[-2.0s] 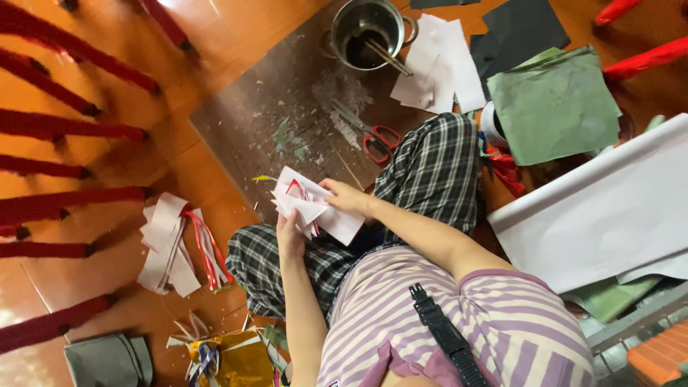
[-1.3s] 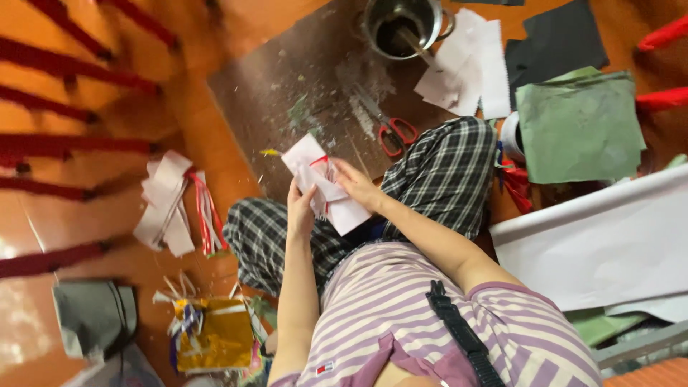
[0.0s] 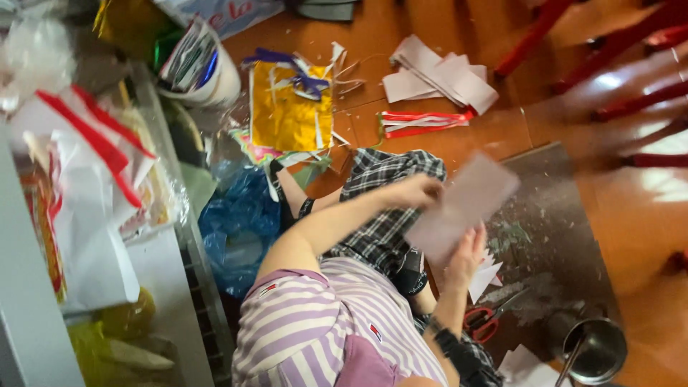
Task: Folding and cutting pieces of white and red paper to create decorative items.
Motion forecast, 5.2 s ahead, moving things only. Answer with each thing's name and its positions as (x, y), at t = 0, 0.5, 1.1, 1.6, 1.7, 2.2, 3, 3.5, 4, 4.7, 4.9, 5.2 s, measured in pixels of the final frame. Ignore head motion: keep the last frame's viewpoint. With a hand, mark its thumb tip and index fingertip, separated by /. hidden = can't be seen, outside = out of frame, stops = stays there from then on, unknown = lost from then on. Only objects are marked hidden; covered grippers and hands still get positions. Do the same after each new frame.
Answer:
white rectangular paper sheet: (462, 206) (163, 41) (162, 31) (157, 28) (161, 24) (149, 33) hidden hidden (401, 160) stops
stack of white and red paper triangles: (484, 275) (484, 275) (484, 275) (484, 275) (484, 275) (484, 275) (499, 286) (511, 295) stops
left hand: (435, 205)/(445, 198) (142, 29)/(146, 38) (160, 44)/(159, 43) (151, 49)/(149, 41) (160, 55)/(155, 41) (161, 68)/(151, 56) (464, 253)/(477, 250) (470, 275)/(476, 264) (469, 283)/(471, 283) (473, 287)/(476, 286) stops
right hand: (471, 230)/(479, 217) (393, 209)/(395, 201) (390, 207)/(391, 199) (383, 201)/(383, 192) (382, 199)/(382, 190) (378, 197)/(379, 187) (476, 276)/(484, 276) (474, 294)/(489, 291) (469, 302)/(484, 300) (478, 300)/(482, 296) (475, 298)/(477, 294) (475, 301)/(475, 298)

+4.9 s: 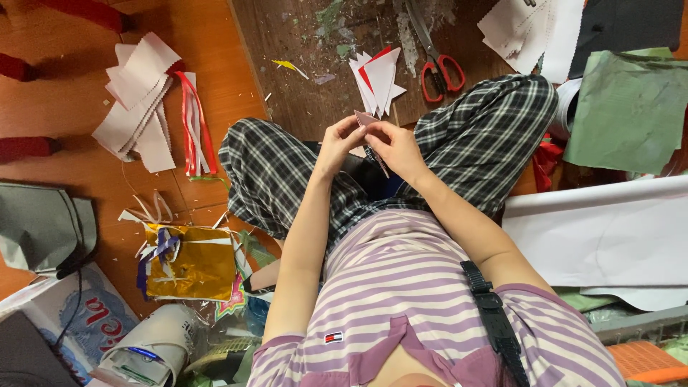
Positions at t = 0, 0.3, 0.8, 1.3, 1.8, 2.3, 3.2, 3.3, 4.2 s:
left hand: (363, 127)/(368, 117) (361, 126)/(367, 117) (354, 120)/(358, 110) (341, 114)/(347, 105) (336, 110)/(340, 100) (336, 111)/(339, 100) (341, 113)/(345, 104) stops
right hand: (368, 138)/(368, 128) (369, 140)/(370, 133) (371, 144)/(373, 141) (375, 135)/(382, 122) (496, 344)/(426, 348) (364, 150)/(371, 142) (364, 147)/(381, 147) (365, 141)/(380, 147) (362, 138)/(364, 125)

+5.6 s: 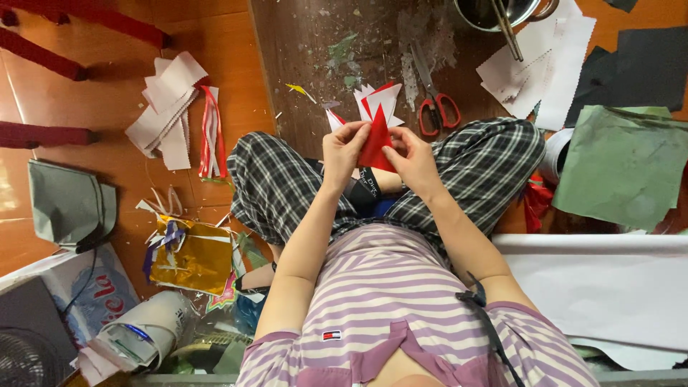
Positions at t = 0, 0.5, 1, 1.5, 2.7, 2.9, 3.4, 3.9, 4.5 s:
red folded paper triangle: (377, 143) (379, 162) (372, 160) (372, 142) (367, 156) (370, 152) (372, 143) (369, 137) (383, 151)
left hand: (366, 127)/(370, 124) (377, 139)/(378, 138) (372, 139)/(373, 138) (349, 144)/(349, 141) (372, 157)/(377, 167) (374, 155)/(380, 159) (374, 149)/(379, 153) (368, 145)/(372, 154) (371, 153)/(370, 155)
right hand: (385, 149)/(385, 133) (383, 135)/(385, 127) (380, 135)/(378, 132) (394, 113)/(391, 115) (383, 141)/(371, 127) (378, 135)/(375, 134) (380, 128)/(377, 131) (370, 134)/(370, 136) (389, 111)/(389, 116)

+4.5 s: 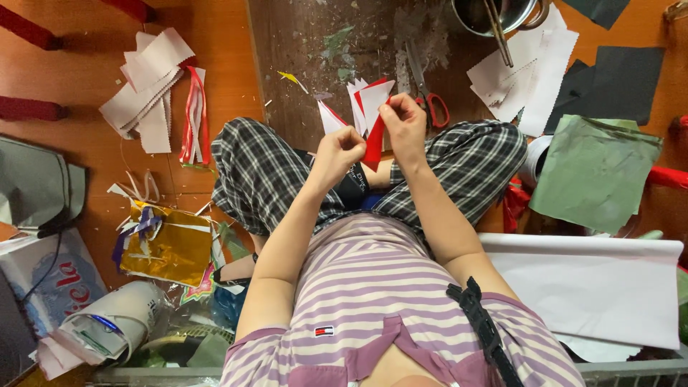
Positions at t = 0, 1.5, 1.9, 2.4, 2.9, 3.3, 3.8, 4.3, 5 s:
red folded paper triangle: (374, 145) (344, 113) (348, 117) (364, 122) (361, 127) (384, 116) (354, 128) (355, 134) (437, 68)
white paper triangle: hidden hidden hidden (353, 135) (354, 133) (328, 126) (334, 122) stops
left hand: (362, 146)/(361, 149) (335, 118)/(343, 116) (339, 119)/(344, 114) (348, 133)/(350, 125) (351, 132)/(351, 128) (314, 136)/(318, 131) (360, 150)/(355, 148) (354, 142)/(352, 136) (340, 137)/(340, 132)
right hand: (383, 104)/(383, 110) (364, 141)/(362, 136) (362, 146)/(359, 120) (367, 136)/(373, 120) (369, 138)/(370, 137) (394, 127)/(387, 130) (367, 139)/(359, 141) (367, 140)/(363, 144) (437, 84)/(443, 67)

